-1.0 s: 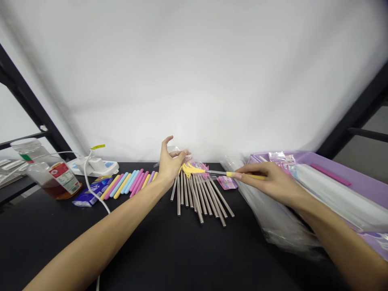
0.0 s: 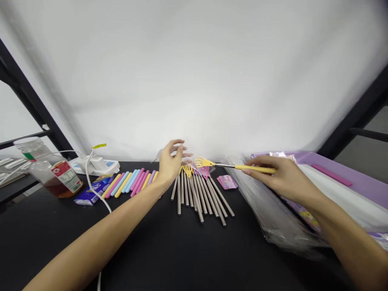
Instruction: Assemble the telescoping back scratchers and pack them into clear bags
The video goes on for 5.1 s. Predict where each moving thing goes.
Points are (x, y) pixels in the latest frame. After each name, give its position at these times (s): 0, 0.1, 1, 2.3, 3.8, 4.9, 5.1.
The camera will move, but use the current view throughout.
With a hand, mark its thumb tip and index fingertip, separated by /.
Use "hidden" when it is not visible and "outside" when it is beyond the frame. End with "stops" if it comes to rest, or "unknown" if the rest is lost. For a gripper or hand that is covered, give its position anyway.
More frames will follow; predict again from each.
yellow back scratcher with handle: (233, 167) (230, 165) (198, 160) (202, 160) (214, 236) (211, 246) (210, 246)
clear plastic bag: (172, 155) (175, 156) (187, 151) (196, 151) (218, 236) (214, 243) (214, 243)
left hand: (186, 145)/(185, 142) (194, 147)/(191, 144) (201, 149)/(195, 143) (219, 172)/(209, 168) (217, 179)/(214, 161) (218, 190)/(215, 167) (218, 192)/(215, 167)
right hand: (245, 170)/(245, 169) (240, 169)/(241, 169) (225, 180)/(226, 169) (219, 184)/(220, 186) (228, 192)/(222, 171) (233, 183)/(222, 175) (234, 183)/(223, 175)

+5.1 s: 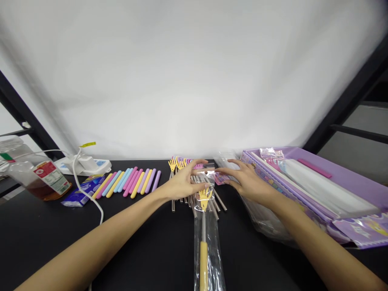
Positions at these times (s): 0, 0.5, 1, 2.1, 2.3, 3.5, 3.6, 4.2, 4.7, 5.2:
yellow back scratcher with handle: (204, 240) (204, 241) (205, 242) (207, 244) (207, 243) (223, 181) (245, 173) (302, 188) (291, 180) (291, 180)
clear plastic bag: (207, 237) (207, 238) (207, 238) (210, 240) (210, 240) (222, 179) (241, 169) (301, 186) (290, 177) (290, 177)
pink label card: (222, 177) (228, 151) (216, 162) (211, 175) (211, 176) (182, 143) (203, 133) (274, 152) (272, 153) (270, 153)
left hand: (211, 188)/(208, 163) (212, 187)/(210, 164) (214, 188)/(209, 155) (218, 190)/(209, 154) (218, 188)/(209, 154) (186, 141)/(176, 137) (191, 139)/(187, 138) (299, 189)/(295, 180) (243, 166)/(245, 167) (162, 169)/(167, 173)
right hand: (227, 178)/(216, 171) (237, 157)/(226, 155) (222, 166)/(219, 159) (216, 170)/(214, 167) (214, 173)/(215, 169) (219, 178)/(220, 174) (235, 169)/(236, 164) (293, 183)/(293, 179) (260, 151)/(260, 153) (193, 156)/(190, 153)

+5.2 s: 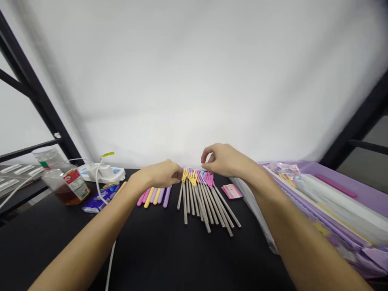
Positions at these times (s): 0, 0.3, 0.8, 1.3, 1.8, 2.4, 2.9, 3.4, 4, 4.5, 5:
telescoping metal rod with yellow claw: (199, 198) (199, 198) (198, 201) (199, 189) (201, 166) (199, 157) (214, 157) (213, 155) (198, 157) (202, 164) (198, 168)
yellow handle grip: (157, 196) (157, 196) (157, 196) (159, 195) (166, 188) (173, 196) (175, 176) (169, 167) (169, 168) (174, 166) (173, 170)
left hand: (175, 179)/(180, 184) (158, 183)/(167, 185) (156, 188)/(164, 185) (161, 188)/(168, 183) (169, 185)/(174, 183) (185, 188)/(177, 192) (184, 177)/(181, 182) (183, 167)/(178, 176) (185, 172)/(180, 172) (184, 168)/(171, 174) (190, 173)/(175, 179)
right hand: (207, 168)/(203, 165) (201, 189)/(200, 187) (199, 196)/(198, 189) (196, 183)/(198, 176) (202, 159)/(205, 150) (203, 148)/(209, 143) (210, 143)/(210, 161) (210, 143)/(214, 161) (209, 141)/(209, 153) (206, 149)/(214, 164) (206, 148)/(215, 167)

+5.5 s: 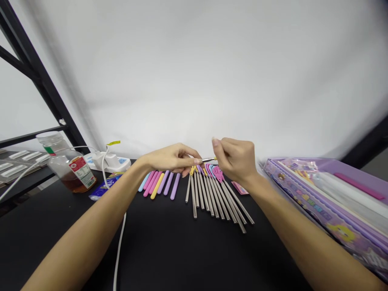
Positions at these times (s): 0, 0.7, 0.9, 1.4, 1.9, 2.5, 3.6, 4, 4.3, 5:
telescoping metal rod with yellow claw: (213, 159) (210, 164) (212, 165) (210, 163) (211, 161) (212, 163) (217, 162) (206, 165) (225, 161) (231, 167)
yellow handle grip: (188, 161) (182, 162) (166, 161) (155, 164) (142, 158) (146, 158) (130, 153) (121, 159) (136, 151) (164, 155)
left hand: (204, 163)/(200, 173) (197, 168)/(193, 168) (182, 169)/(179, 165) (213, 163)/(205, 172) (197, 163)/(186, 167) (197, 165)/(189, 166) (195, 161)/(188, 162) (239, 171)/(229, 170) (215, 163)/(205, 162) (219, 168)/(211, 165)
right hand: (214, 141)/(225, 160) (215, 168)/(222, 175) (231, 173)/(237, 177) (212, 172)/(221, 173) (232, 168)/(233, 169) (225, 176)/(232, 174) (265, 165)/(286, 175) (261, 164)/(279, 180) (289, 152)/(299, 177) (259, 157)/(262, 177)

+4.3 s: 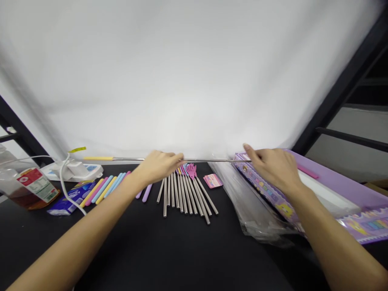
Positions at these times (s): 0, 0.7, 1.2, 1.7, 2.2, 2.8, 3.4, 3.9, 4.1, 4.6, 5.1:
telescoping metal rod with yellow claw: (193, 160) (198, 165) (201, 169) (209, 172) (210, 169) (194, 166) (185, 164) (169, 165) (178, 165) (174, 164) (180, 165)
yellow handle grip: (98, 158) (131, 159) (179, 168) (192, 171) (183, 171) (152, 166) (91, 165) (51, 167) (64, 171) (63, 162) (96, 164)
left hand: (183, 163)/(176, 163) (186, 167)/(181, 165) (188, 171)/(180, 169) (189, 174)/(183, 172) (178, 173)/(175, 171) (169, 170)/(164, 167) (168, 166)/(160, 166) (192, 170)/(179, 169) (183, 171)/(175, 167) (175, 163)/(166, 166) (166, 162)/(158, 169)
right hand: (243, 147)/(254, 169) (220, 154)/(226, 172) (207, 157)/(211, 173) (206, 157)/(211, 178) (215, 151)/(223, 173) (208, 158)/(220, 173) (226, 155)/(238, 171) (229, 156)/(235, 173) (231, 156)/(238, 169) (228, 156)/(235, 173) (219, 156)/(224, 172)

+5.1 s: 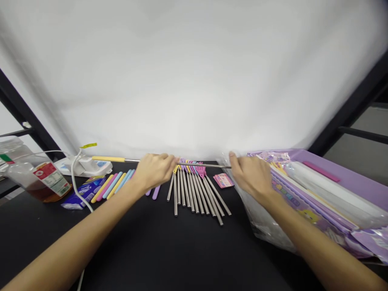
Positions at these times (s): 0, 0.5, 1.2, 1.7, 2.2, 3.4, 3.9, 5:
telescoping metal rod with yellow claw: (191, 163) (205, 168) (211, 170) (201, 157) (180, 149) (199, 165) (208, 169) (207, 168)
yellow handle grip: (109, 159) (153, 164) (136, 153) (123, 144) (71, 128) (140, 159) hidden hidden
left hand: (178, 160)/(168, 166) (192, 165)/(183, 169) (201, 168)/(192, 169) (172, 147)/(164, 154) (156, 136)/(146, 147) (177, 158)/(166, 166) (180, 159)/(170, 169) (191, 171)/(193, 167)
right hand: (233, 155)/(236, 171) (224, 155)/(228, 172) (221, 159)/(224, 173) (244, 154)/(246, 170) (250, 153)/(251, 170) (235, 155)/(235, 173) (232, 157)/(232, 174) (226, 165)/(222, 161)

